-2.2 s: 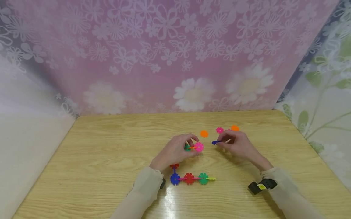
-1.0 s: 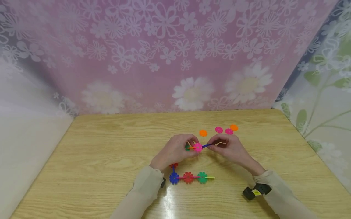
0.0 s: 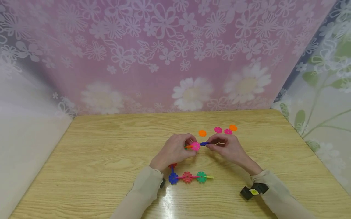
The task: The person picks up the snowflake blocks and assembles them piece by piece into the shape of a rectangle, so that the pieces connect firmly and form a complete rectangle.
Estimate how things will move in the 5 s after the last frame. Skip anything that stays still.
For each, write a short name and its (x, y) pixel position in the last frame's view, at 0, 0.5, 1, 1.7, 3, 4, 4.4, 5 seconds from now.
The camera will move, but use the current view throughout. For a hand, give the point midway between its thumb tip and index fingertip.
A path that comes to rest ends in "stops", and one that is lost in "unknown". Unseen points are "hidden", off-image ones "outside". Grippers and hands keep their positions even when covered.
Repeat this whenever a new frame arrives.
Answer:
right hand: (211, 144) (210, 145) (210, 145) (208, 145) (207, 143) (207, 143) (205, 144) (203, 144)

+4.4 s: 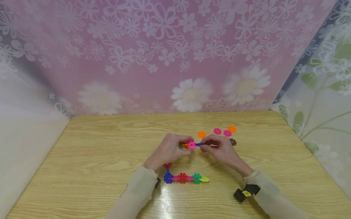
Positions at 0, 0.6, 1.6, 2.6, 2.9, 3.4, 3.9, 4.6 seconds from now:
multicolored snowflake block assembly: (180, 165) (180, 166) (173, 167) (186, 173) (187, 174) (190, 177) (195, 174) (195, 175)
dark blue snowflake block: (199, 144) (198, 144) (180, 136) (186, 142) (183, 142) (181, 145) (185, 146) (184, 146)
brown snowflake block: (233, 142) (233, 142) (233, 142) (231, 144) (227, 143) (205, 142) (189, 138) (185, 139)
left hand: (197, 146) (197, 148) (182, 140) (188, 145) (188, 144) (187, 146) (190, 147) (189, 147)
right hand: (204, 145) (202, 146) (223, 141) (235, 146) (230, 145) (209, 142) (195, 137) (191, 137)

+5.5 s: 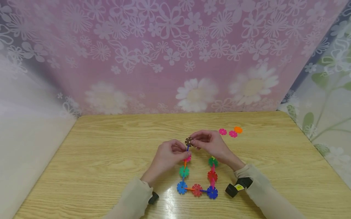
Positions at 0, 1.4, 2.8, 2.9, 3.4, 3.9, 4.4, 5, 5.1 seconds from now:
multicolored snowflake block assembly: (198, 176) (197, 178) (195, 178) (195, 178) (193, 177) (186, 175) (174, 171) stops
brown snowflake block: (189, 142) (189, 143) (189, 144) (189, 144) (189, 144) (192, 141) (195, 148) stops
right hand: (195, 140) (194, 141) (194, 142) (194, 142) (194, 143) (197, 141) (201, 147) stops

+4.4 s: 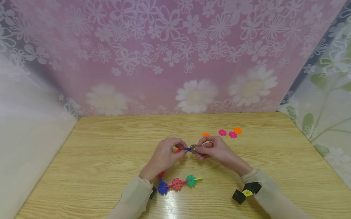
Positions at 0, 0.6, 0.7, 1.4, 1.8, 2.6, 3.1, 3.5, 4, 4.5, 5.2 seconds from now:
multicolored snowflake block assembly: (174, 172) (174, 172) (174, 172) (174, 171) (173, 171) (173, 171) (173, 171) (174, 171) (174, 172) (174, 179) (187, 174)
dark blue snowflake block: (188, 149) (188, 149) (188, 149) (187, 148) (186, 147) (186, 148) (186, 148) (186, 147) (185, 147) (180, 153) (175, 148)
brown snowflake block: (194, 148) (195, 148) (195, 148) (193, 147) (191, 145) (191, 145) (191, 145) (190, 145) (189, 146) (183, 148) (175, 141)
left hand: (191, 150) (191, 150) (191, 150) (190, 150) (189, 149) (188, 149) (188, 149) (189, 148) (189, 149) (185, 145) (177, 143)
right hand: (201, 148) (200, 146) (200, 146) (197, 145) (196, 144) (196, 143) (197, 144) (196, 143) (194, 144) (191, 145) (214, 134)

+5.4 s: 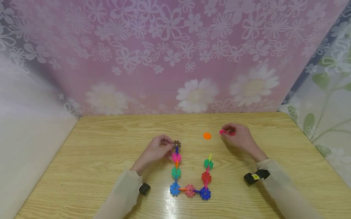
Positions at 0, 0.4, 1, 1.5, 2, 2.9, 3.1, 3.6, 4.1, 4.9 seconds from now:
orange snowflake block: (207, 136) (207, 136) (207, 135) (205, 136) (198, 142) (187, 145) stops
right hand: (224, 132) (218, 134) (210, 136) (210, 137) (203, 144) (193, 147) stops

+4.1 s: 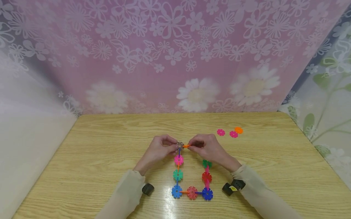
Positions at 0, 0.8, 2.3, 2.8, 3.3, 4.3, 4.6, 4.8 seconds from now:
right hand: (192, 147) (191, 146) (190, 146) (189, 147) (190, 147) (220, 135) (225, 132) (225, 132)

